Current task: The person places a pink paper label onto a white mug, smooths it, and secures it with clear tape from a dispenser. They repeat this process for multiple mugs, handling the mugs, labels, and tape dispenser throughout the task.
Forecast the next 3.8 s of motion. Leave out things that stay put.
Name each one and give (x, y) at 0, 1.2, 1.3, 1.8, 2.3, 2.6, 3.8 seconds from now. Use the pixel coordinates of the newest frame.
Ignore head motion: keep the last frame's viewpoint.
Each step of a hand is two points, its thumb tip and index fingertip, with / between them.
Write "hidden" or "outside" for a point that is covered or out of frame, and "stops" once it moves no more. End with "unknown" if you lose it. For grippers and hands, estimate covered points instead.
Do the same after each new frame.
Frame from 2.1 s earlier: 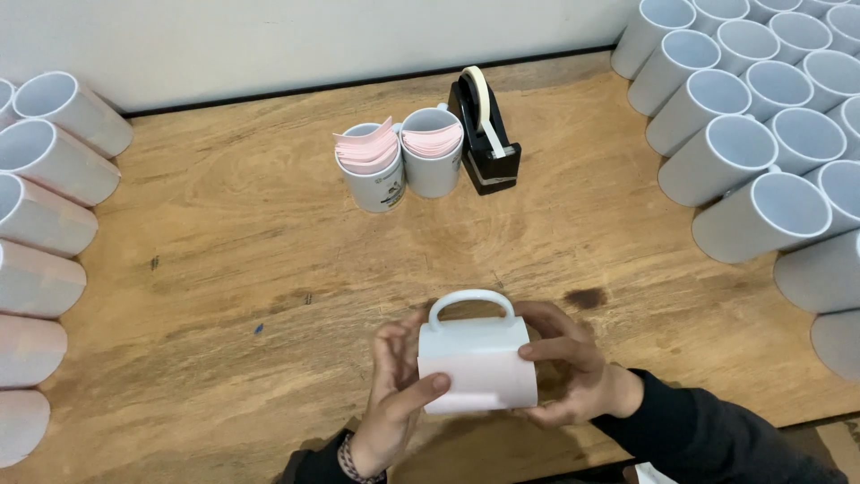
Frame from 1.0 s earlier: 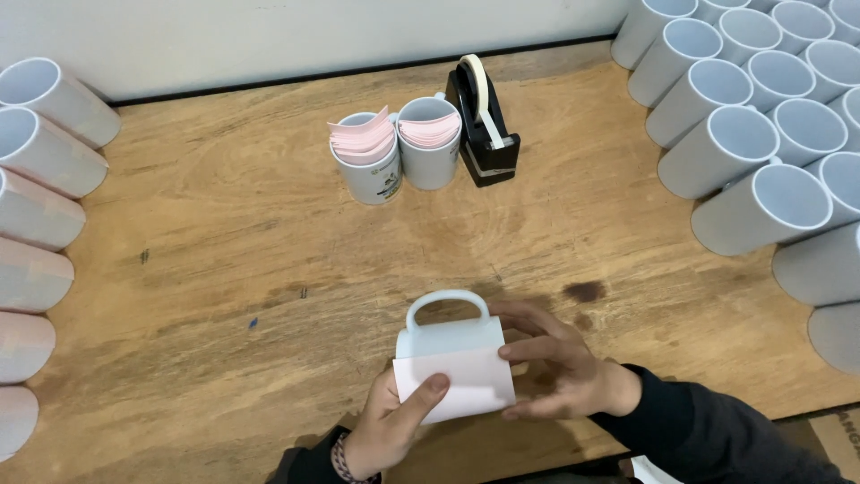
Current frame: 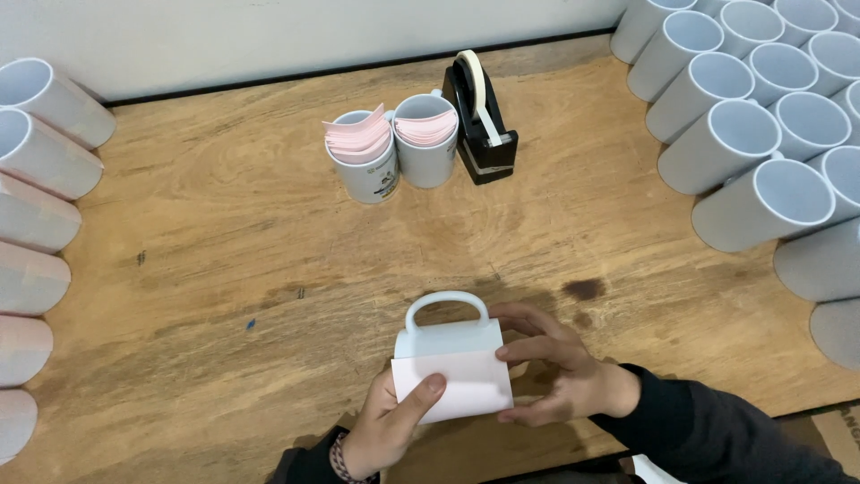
left hand: (437, 378)/(462, 355) (439, 385)/(462, 356) (438, 381)/(455, 355) (433, 379)/(454, 355) (433, 380)/(456, 349) (430, 382)/(454, 352) (429, 373)/(449, 338)
right hand: (499, 422)/(499, 358) (502, 425)/(497, 358) (536, 409)/(502, 340) (536, 137)/(533, 125) (492, 125)/(495, 129) (501, 131)/(501, 131) (507, 157)/(510, 163)

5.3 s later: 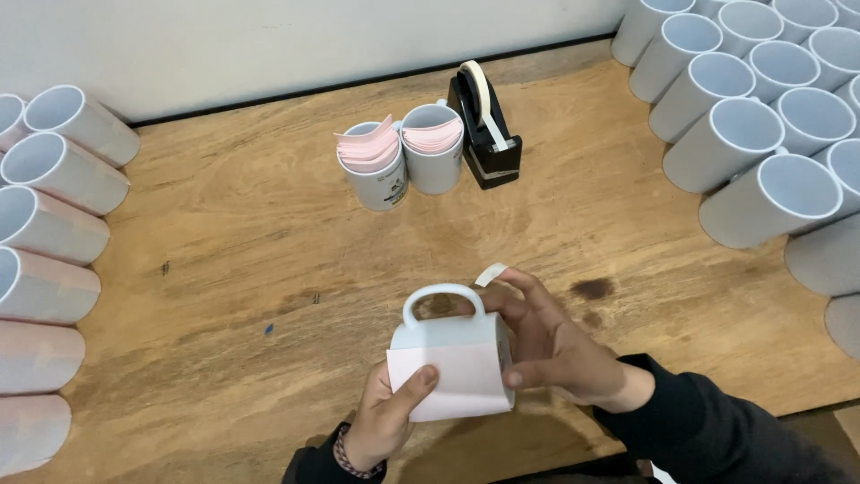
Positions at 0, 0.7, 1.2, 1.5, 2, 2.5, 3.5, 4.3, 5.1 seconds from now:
right hand: (508, 379)/(497, 272) (496, 379)/(493, 274) (498, 407)/(496, 265) (498, 404)/(504, 272) (499, 407)/(505, 278) (495, 404)/(501, 276) (492, 396)/(497, 271) (501, 383)/(494, 267) (505, 402)/(495, 266)

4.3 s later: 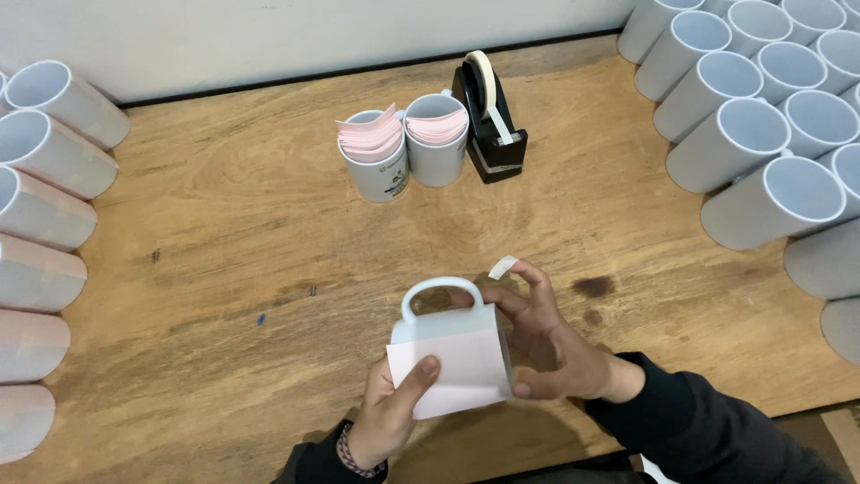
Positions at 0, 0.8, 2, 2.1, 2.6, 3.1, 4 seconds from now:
piece of clear tape: (501, 268) (502, 270) (480, 348) (478, 346) (469, 348) (467, 351) (457, 345)
left hand: (431, 361)/(452, 336) (431, 366)/(454, 347) (458, 375)/(477, 347) (459, 375)/(480, 349) (457, 380)/(475, 353) (458, 381)/(473, 357) (442, 372)/(463, 340)
right hand: (510, 382)/(504, 262) (516, 402)/(505, 261) (483, 353)/(477, 362) (479, 352)/(479, 358) (469, 354)/(474, 359) (469, 355)/(493, 298) (464, 402)/(455, 343)

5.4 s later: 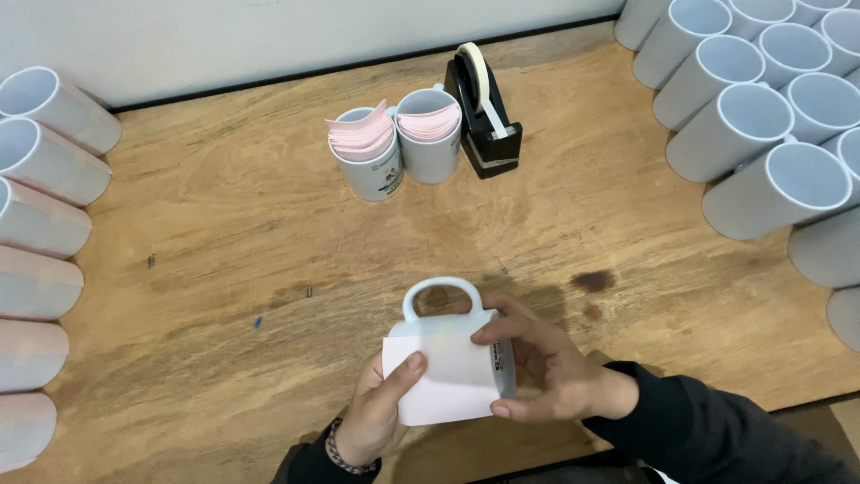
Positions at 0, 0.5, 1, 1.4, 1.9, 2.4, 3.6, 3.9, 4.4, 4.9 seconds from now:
left hand: (419, 358)/(444, 335) (448, 398)/(446, 334) (452, 397)/(456, 339) (452, 399)/(453, 338) (454, 400)/(455, 339) (454, 403)/(458, 342) (459, 409)/(460, 346) (456, 409)/(456, 342) (456, 408)/(457, 347) (451, 411)/(449, 344)
right hand: (495, 406)/(478, 344) (501, 396)/(482, 331) stops

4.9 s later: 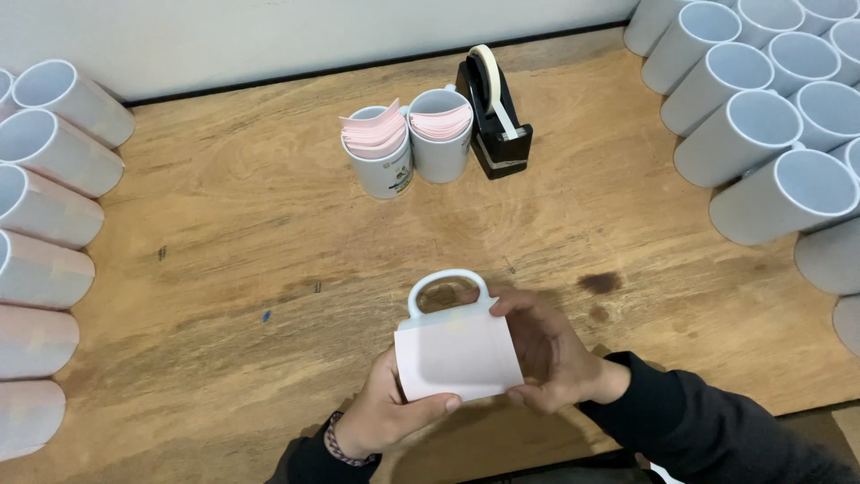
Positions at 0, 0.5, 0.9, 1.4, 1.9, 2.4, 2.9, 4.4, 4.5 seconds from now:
piece of clear tape: hidden hidden hidden hidden hidden hidden (508, 148) (478, 389) (475, 386)
right hand: (509, 390)/(493, 317) (507, 388)/(494, 316) (501, 390)/(485, 318) (558, 212)/(547, 195) (506, 127)/(507, 133) (509, 121)/(507, 121) (510, 144)/(511, 150) (489, 396)/(523, 306) (483, 393)/(527, 309)

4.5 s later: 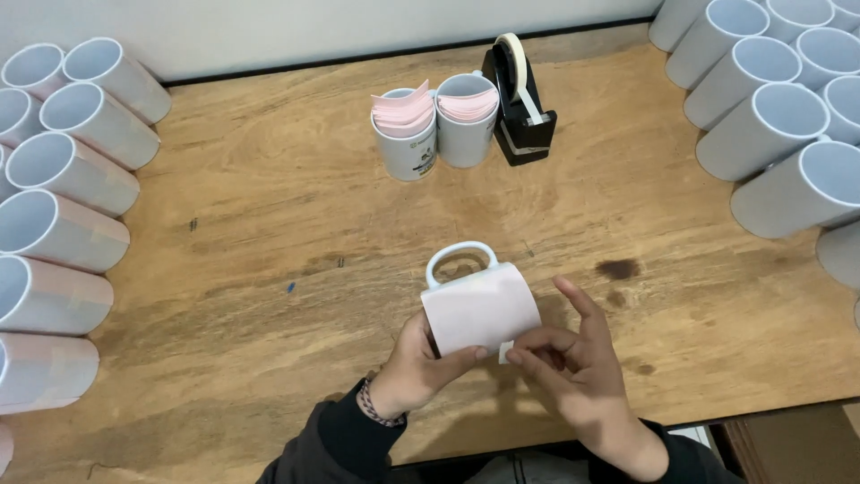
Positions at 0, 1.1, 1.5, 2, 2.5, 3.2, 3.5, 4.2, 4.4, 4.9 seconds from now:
white mug: (480, 309) (474, 310) (482, 316) (493, 330) (493, 342) (497, 343) (504, 344) (509, 331) (527, 343) (534, 355)
pink paper label: (481, 312) (475, 312) (484, 319) (494, 334) (492, 338) (495, 344) (504, 348) (508, 318) (527, 346) (531, 369)
piece of clear tape: (505, 352) (487, 351) (498, 357) (496, 367) (494, 381) (500, 386) (507, 384) (517, 349) (522, 388) hidden
left hand: (486, 351)/(478, 293) (484, 350)/(476, 290) (488, 354)/(484, 297) (496, 372)/(502, 309) (476, 382)/(493, 318) (477, 385)/(496, 324) (479, 388)/(502, 336) (510, 379)/(533, 348) (494, 380)/(510, 380) (482, 377)/(496, 387)
right hand: (514, 358)/(558, 281) (499, 353)/(555, 284) (499, 363)/(567, 291) (507, 341)/(580, 257) (546, 405)/(531, 304) (550, 402)/(544, 303) (578, 381)/(551, 308) (552, 345)/(532, 281) (572, 397)/(573, 312) (566, 414)/(575, 342)

